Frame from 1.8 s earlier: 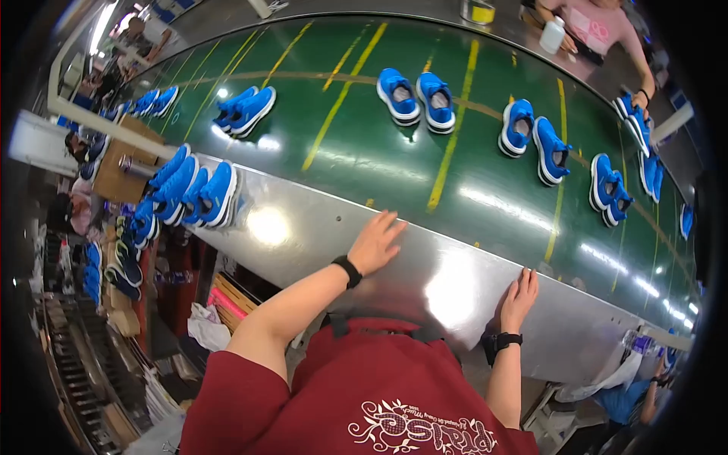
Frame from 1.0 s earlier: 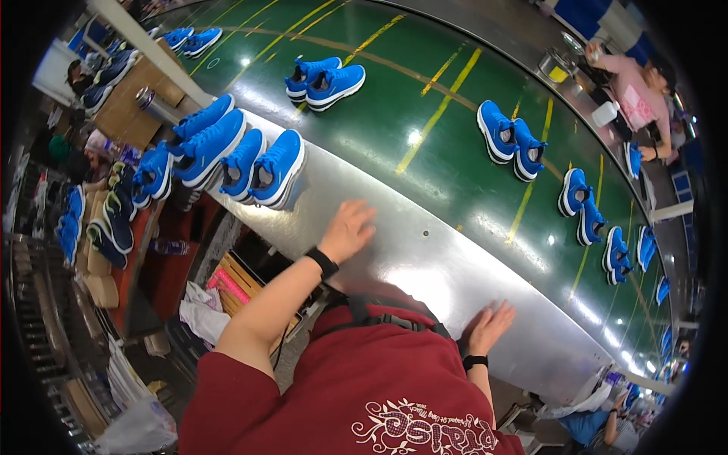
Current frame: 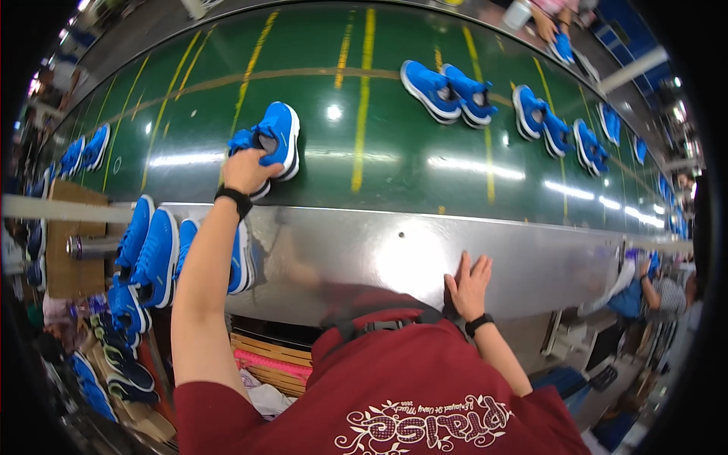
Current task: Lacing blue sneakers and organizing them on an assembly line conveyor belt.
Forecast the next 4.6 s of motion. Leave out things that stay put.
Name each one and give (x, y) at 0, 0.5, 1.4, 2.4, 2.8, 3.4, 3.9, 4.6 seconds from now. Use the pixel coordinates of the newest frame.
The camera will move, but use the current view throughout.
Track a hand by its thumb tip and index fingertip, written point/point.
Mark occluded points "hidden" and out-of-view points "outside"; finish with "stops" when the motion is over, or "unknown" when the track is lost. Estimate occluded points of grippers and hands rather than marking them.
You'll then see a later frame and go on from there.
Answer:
blue sneaker, left foot: (243, 150) (419, 237) (433, 245) (424, 234) (429, 233) (430, 239) (429, 245) (427, 245)
blue sneaker, right foot: (279, 138) (464, 240) stops
left hand: (281, 169)/(266, 159) (436, 291)/(441, 266) (436, 293)/(472, 268) (426, 268)/(433, 264) (425, 268)/(443, 254) (419, 257)/(429, 242) (434, 284)/(432, 244) (425, 273)/(425, 233)
right hand: (449, 278)/(468, 254) (453, 270)/(474, 235) (465, 265)/(471, 234) (422, 289)/(420, 281) (421, 289)/(419, 284) (426, 290)/(424, 284) (447, 294)/(444, 294) (448, 256)/(442, 244)

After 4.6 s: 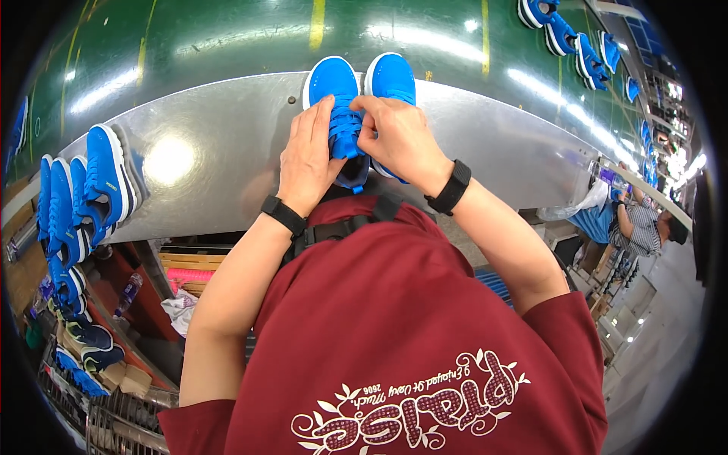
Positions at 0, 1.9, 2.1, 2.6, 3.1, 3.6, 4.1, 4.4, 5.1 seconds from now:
blue sneaker, left foot: (338, 114) (317, 98) (322, 62) outside outside stops
blue sneaker, right foot: (391, 89) (378, 108) (387, 77) outside outside outside outside outside hidden
blue sneaker, left foot: (84, 191) (84, 191) (84, 191) (84, 191) (81, 199) (98, 187) (382, 124) (435, 136) (435, 136)
blue sneaker, right foot: (110, 175) (110, 175) (110, 175) (110, 175) (109, 166) (130, 150) (406, 126) (412, 126) (403, 136)
left hand: (340, 150)/(333, 97) (371, 185)/(379, 146) (384, 134)/(378, 107) outside (132, 194)/(105, 190) (155, 175)/(135, 170) (378, 188)/(379, 168) (395, 156)/(410, 143) (389, 144)/(395, 134)
right hand: (368, 129)/(359, 112) (407, 130)/(401, 111) (418, 128)/(408, 115) (423, 137)/(419, 125) (383, 142)/(376, 127) (372, 157)/(365, 140) (397, 153)/(419, 112) (401, 154)/(421, 117) (397, 169)/(419, 128)

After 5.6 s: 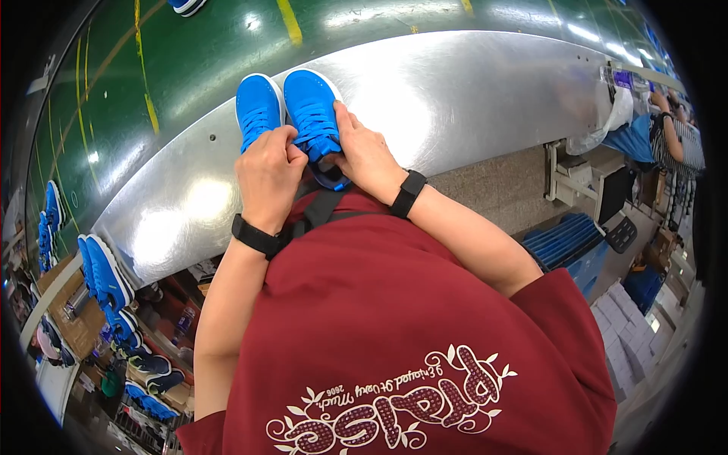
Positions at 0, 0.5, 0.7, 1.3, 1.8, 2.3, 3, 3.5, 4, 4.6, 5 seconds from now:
left hand: (286, 146)/(291, 131) (329, 179)/(325, 166) (353, 182)/(337, 168) (354, 178)/(336, 180) (354, 180)/(339, 173) (298, 141)/(305, 121) (314, 166)/(303, 140) (324, 160)/(311, 138) (303, 131)/(301, 118) (297, 126)/(295, 112) (302, 129)/(299, 112)
right hand: (334, 157)/(343, 103) (348, 128)/(344, 114) (342, 128)/(341, 121) (358, 121)/(338, 91) (355, 168)/(344, 124) (349, 157)/(345, 117) (339, 117)/(325, 97) (357, 156)/(346, 103) (344, 158)/(349, 106) (333, 158)/(346, 106) (331, 159)/(344, 106)

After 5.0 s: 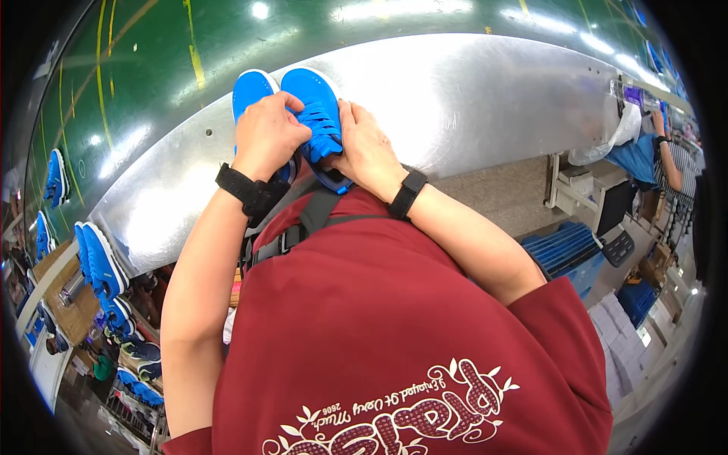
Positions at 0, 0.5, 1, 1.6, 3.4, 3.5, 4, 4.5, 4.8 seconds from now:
blue sneaker, left foot: (254, 93) (254, 93) (254, 93) (236, 141) (235, 134) (235, 134) (242, 137) stops
blue sneaker, right foot: (316, 122) (310, 124) (329, 115) (320, 90) stops
left hand: (298, 127)/(296, 109) (258, 115)/(266, 93) (237, 184)/(233, 168) (246, 139)/(248, 127) (253, 167)/(255, 135) (261, 166)/(259, 137) (280, 159)/(253, 122) (281, 161)/(253, 119) (280, 162)/(248, 116)
right hand: (327, 158)/(343, 105) (328, 160)/(338, 100) (337, 154)/(351, 95) (282, 198)/(279, 173) (284, 176)/(279, 164) (280, 178)/(280, 168) (285, 120)/(281, 112) (287, 124)/(272, 104) (287, 148)/(280, 113)

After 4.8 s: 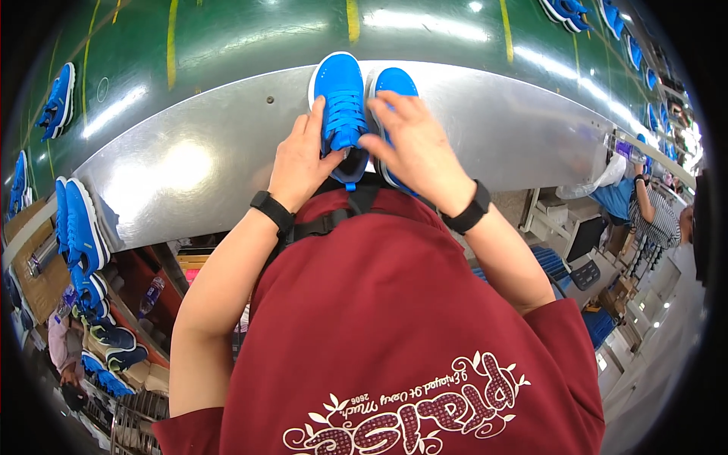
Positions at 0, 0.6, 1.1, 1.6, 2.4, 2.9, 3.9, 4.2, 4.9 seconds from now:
blue sneaker, left foot: (340, 113) (341, 112) (341, 114) (344, 112) (342, 105) (341, 106) (335, 100) (333, 109) (331, 100)
blue sneaker, right foot: (395, 91) (395, 91) (395, 91) (395, 91) (382, 112) (391, 105) stops
left hand: (338, 150)/(321, 96) (345, 149)/(319, 102) (343, 145)/(320, 98) (346, 143)/(325, 95) (350, 189)/(359, 155) (335, 147)/(331, 116) (328, 145)/(332, 110) (315, 129)/(318, 108) (318, 126)/(331, 114)
right hand: (369, 139)/(374, 104) (373, 127)/(370, 115) (374, 120)/(368, 112) (383, 143)/(375, 112) (400, 118)/(390, 115) (383, 153)/(382, 133) (362, 137)/(347, 123) (350, 188)/(350, 161) (332, 164)/(329, 153)

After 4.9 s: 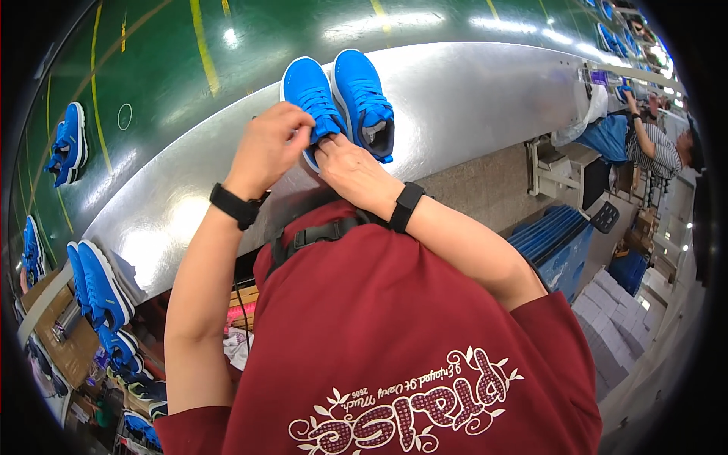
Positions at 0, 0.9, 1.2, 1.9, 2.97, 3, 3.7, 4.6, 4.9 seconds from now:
blue sneaker, left foot: (312, 106) (314, 104) (313, 104) (324, 100) outside stops
blue sneaker, right foot: (364, 102) (364, 102) (364, 102) (372, 106) outside stops
blue sneaker, left foot: (59, 149) (59, 149) (59, 149) (59, 149) (59, 149) (59, 149) (59, 149) (55, 129) (59, 156)
blue sneaker, right foot: (73, 142) (73, 142) (73, 142) (73, 142) (73, 142) (73, 142) (73, 142) (72, 110) (73, 128)
left hand: (306, 131)/(314, 118) (297, 109)/(296, 95) (296, 114)/(298, 101) (364, 174)/(361, 138) (374, 84)/(370, 63) (373, 97)/(367, 75) (308, 178)/(292, 162) (113, 128)/(99, 118) (125, 130)/(113, 127)
right hand: (328, 165)/(324, 156) (325, 167)/(321, 157) (316, 169)/(311, 157) (445, 57)/(459, 47) (453, 68)/(470, 54) (456, 67)/(472, 53) (465, 60)/(476, 49) (374, 131)/(393, 97) (369, 132)/(387, 98)

